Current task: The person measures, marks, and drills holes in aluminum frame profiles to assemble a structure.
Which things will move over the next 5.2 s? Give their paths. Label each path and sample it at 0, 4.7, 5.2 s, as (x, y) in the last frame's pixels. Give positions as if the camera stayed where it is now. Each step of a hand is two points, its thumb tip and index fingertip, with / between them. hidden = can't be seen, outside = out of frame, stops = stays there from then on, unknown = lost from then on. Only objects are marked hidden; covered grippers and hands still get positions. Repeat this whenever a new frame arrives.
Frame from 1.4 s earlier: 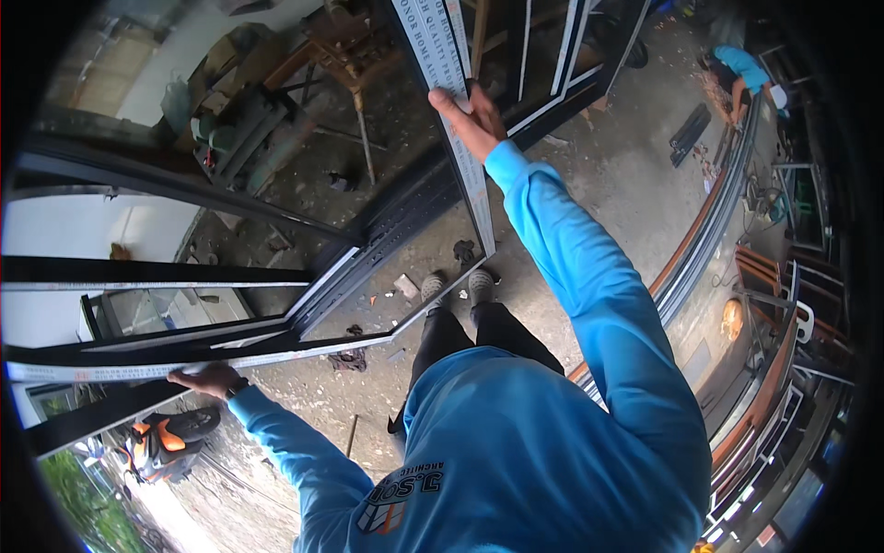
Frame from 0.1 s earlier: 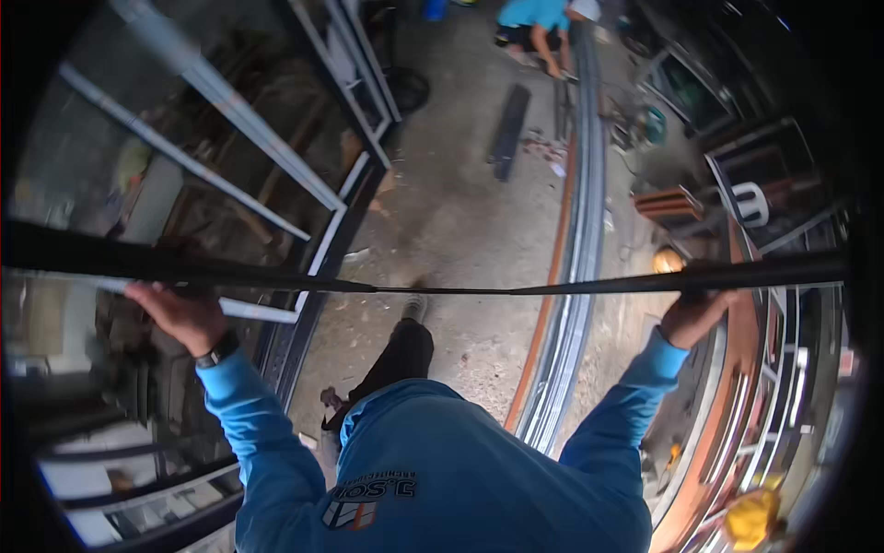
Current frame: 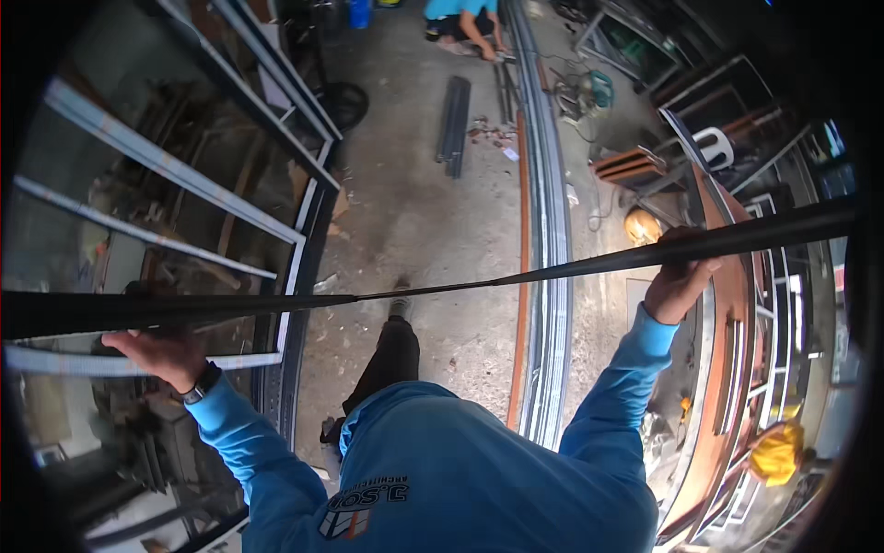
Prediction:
rectangular aluminum frame: (428, 289) outside outside
right hand: (715, 265)/(690, 233) outside outside

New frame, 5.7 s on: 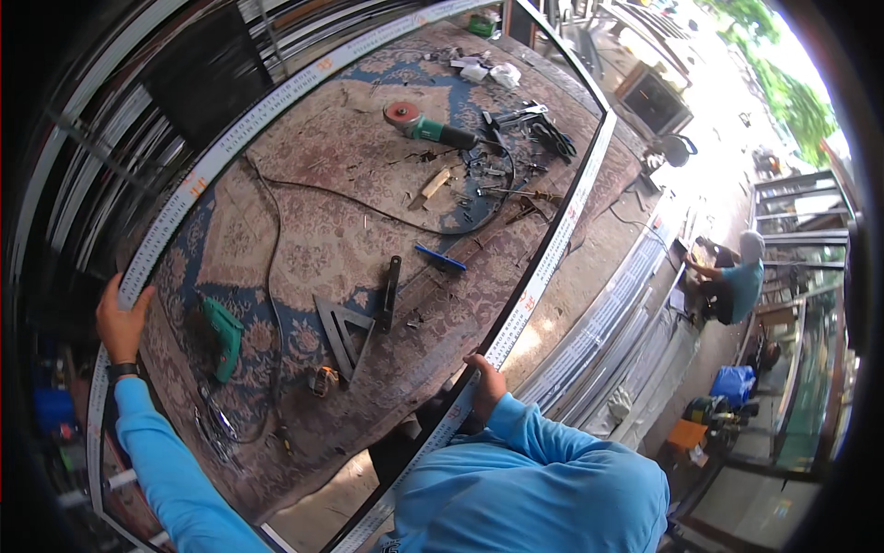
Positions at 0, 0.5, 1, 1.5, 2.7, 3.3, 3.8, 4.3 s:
rectangular aluminum frame: (345, 263) (360, 296) (310, 330) (312, 328) (394, 277) (392, 290) (375, 323) (396, 312)
green angle grinder with red disc: (428, 129) (428, 129) (428, 129) (428, 129) (321, 133) (317, 133) (322, 141) (322, 139)
left hand: (146, 289)/(119, 273) (231, 261)/(217, 246) (254, 228)/(242, 216) (378, 470)/(381, 441) (386, 505)/(370, 489) (412, 493)/(395, 474) (437, 488)/(421, 472) (448, 485)/(431, 467)
right hand: (467, 358)/(470, 360) (485, 371)/(482, 373) (519, 356)/(511, 363) (520, 342)/(507, 342) (360, 142)/(367, 124) (331, 160)/(343, 156) (327, 173)/(331, 171) (265, 19)/(272, 22)

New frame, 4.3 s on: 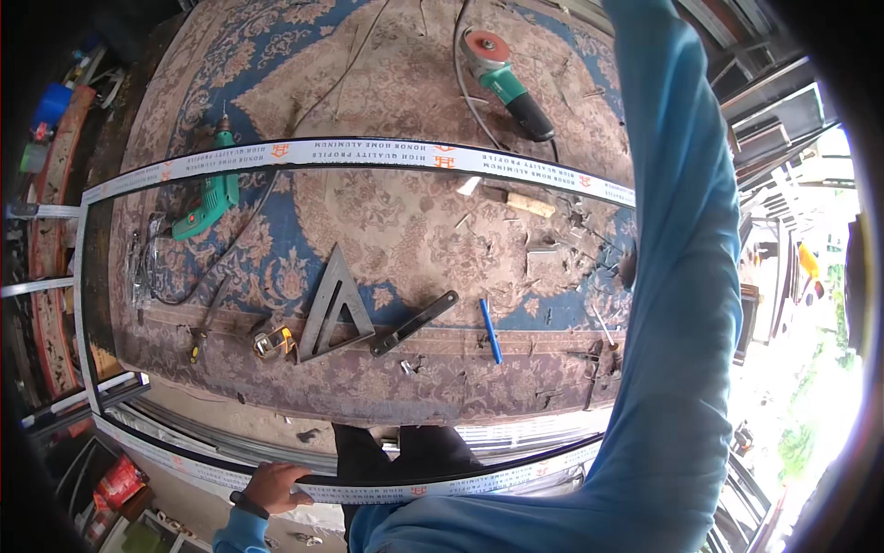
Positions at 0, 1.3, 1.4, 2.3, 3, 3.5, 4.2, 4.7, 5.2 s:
rectangular aluminum frame: (401, 311) (457, 308) (445, 307) (462, 307) (301, 284) (312, 260) (374, 285) (381, 252) (335, 257)
green electric drill: (215, 196) (215, 196) (215, 196) (215, 196) (222, 188) (221, 264) (206, 262) (206, 262) (219, 238)
left hand: (313, 502)/(310, 474) (292, 484)/(289, 457) (289, 479)/(286, 451) (284, 468)/(279, 438) (315, 458)/(311, 430) (313, 431)/(310, 405) (292, 423)/(298, 390) (303, 419)/(307, 390) (232, 261)/(192, 222)
right hand: outside (490, 234)/(490, 220) (559, 263)/(559, 253) (603, 278)/(613, 266) (218, 185)/(256, 149) (218, 261)/(250, 212) (496, 413)/(511, 434) (503, 389)/(519, 398) (402, 245)/(427, 215)

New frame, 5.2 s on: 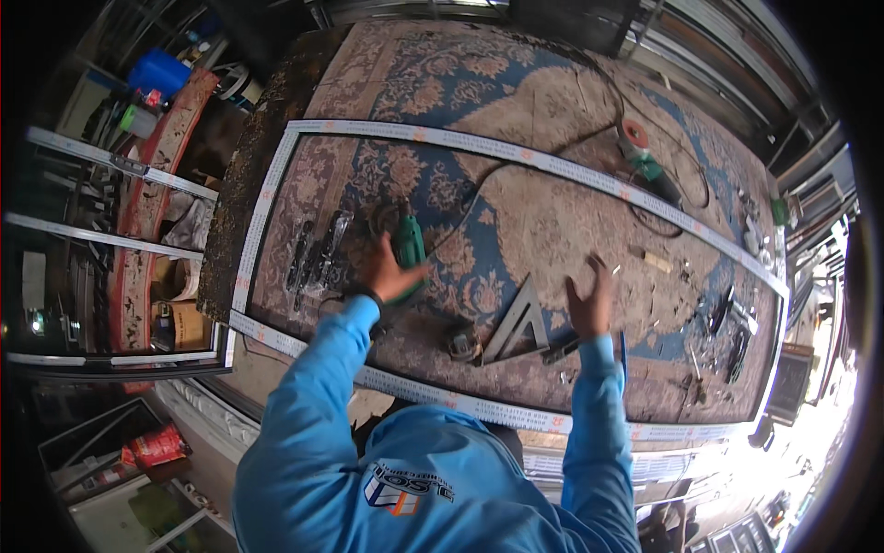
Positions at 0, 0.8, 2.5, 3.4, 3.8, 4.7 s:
rectangular aluminum frame: (518, 283) (461, 237) (474, 276) (576, 295) (604, 319) (581, 299)
green electric drill: (407, 249) (458, 149) hidden (453, 245) stops
left hand: (421, 271)/(381, 228) (467, 175)/(454, 138) (402, 36)/outside (435, 368)/(449, 343) (407, 410)/(423, 383) (432, 393)/(444, 370)
right hand: (574, 282)/(595, 262) (512, 148)/(524, 124) (493, 175)/(512, 151) (642, 411)/(639, 430) (621, 425)/(625, 435) (636, 395)/(651, 423)

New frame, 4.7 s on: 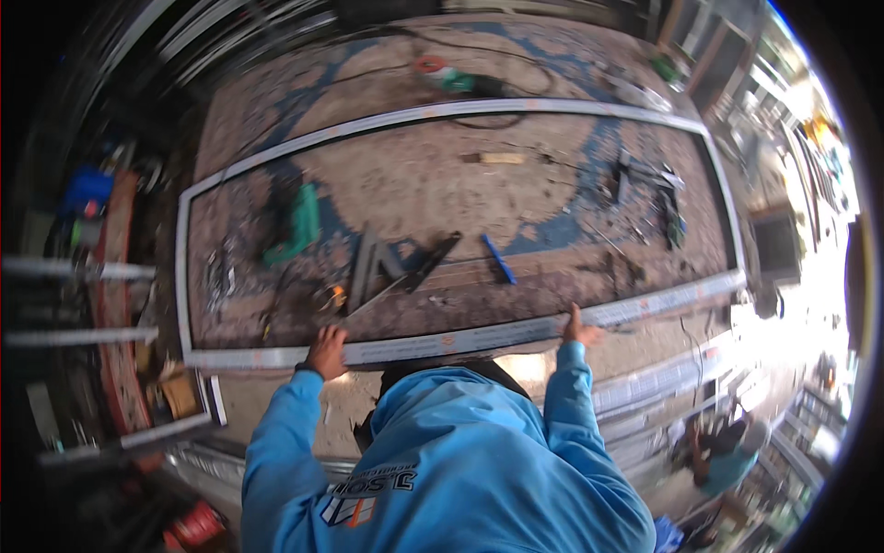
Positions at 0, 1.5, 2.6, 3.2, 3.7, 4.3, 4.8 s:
rectangular aluminum frame: (449, 228) (332, 252) stops
tape measure with yellow blade: (330, 297) (330, 297) (330, 297) (337, 304) (454, 368) (445, 351) (538, 368)
left hand: (344, 363)/(344, 337) (373, 362)/(361, 332) (372, 363)/(360, 336) (339, 319)/(329, 295) (339, 292)/(329, 256) (443, 278)/(445, 267) (485, 266)/(485, 261)
right hand: (569, 304)/(605, 328) (162, 531)/(166, 479) (395, 373)/(362, 360) (447, 348)/(453, 334) (442, 360)/(447, 354) (460, 349)/(445, 328) (543, 382)/(533, 360)

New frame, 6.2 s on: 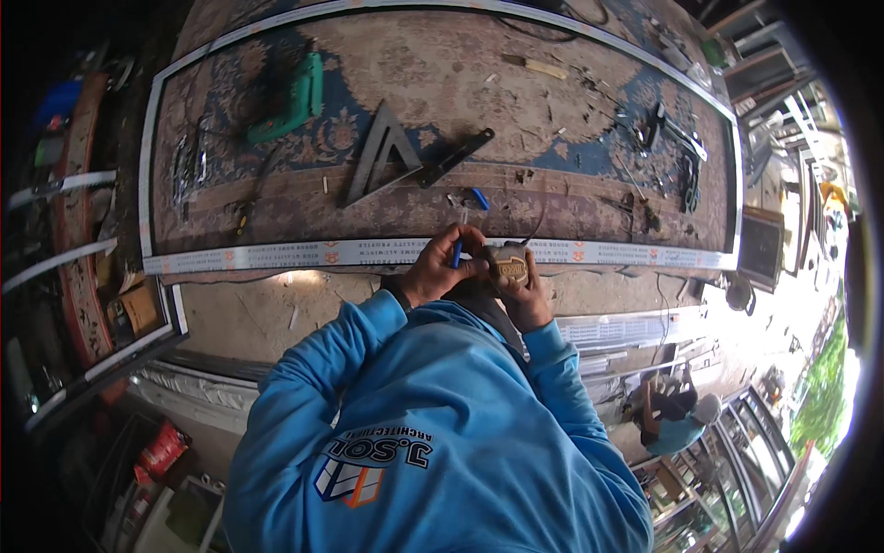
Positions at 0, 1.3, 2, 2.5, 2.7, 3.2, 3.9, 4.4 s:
tape measure with yellow blade: (507, 265) (362, 238) (372, 222) (476, 267) (555, 271) (566, 260) (570, 259) (567, 265)
blue pen: (459, 243) (248, 242) (213, 238) (286, 225) (396, 232) (419, 228) (400, 240) (420, 235)
left hand: (484, 269)/(482, 245) (262, 260)/(263, 247) (224, 244)/(221, 232) (286, 227)/(301, 207) (411, 233)/(414, 224) (435, 227)/(433, 220) (421, 239)/(418, 232) (437, 246)/(435, 240)
right hand: (499, 283)/(510, 246) (333, 268)/(328, 241) (341, 250)/(339, 225) (459, 283)/(452, 256) (545, 287)/(536, 260) (560, 276)/(552, 252) (570, 273)/(559, 252) (568, 278)/(554, 257)

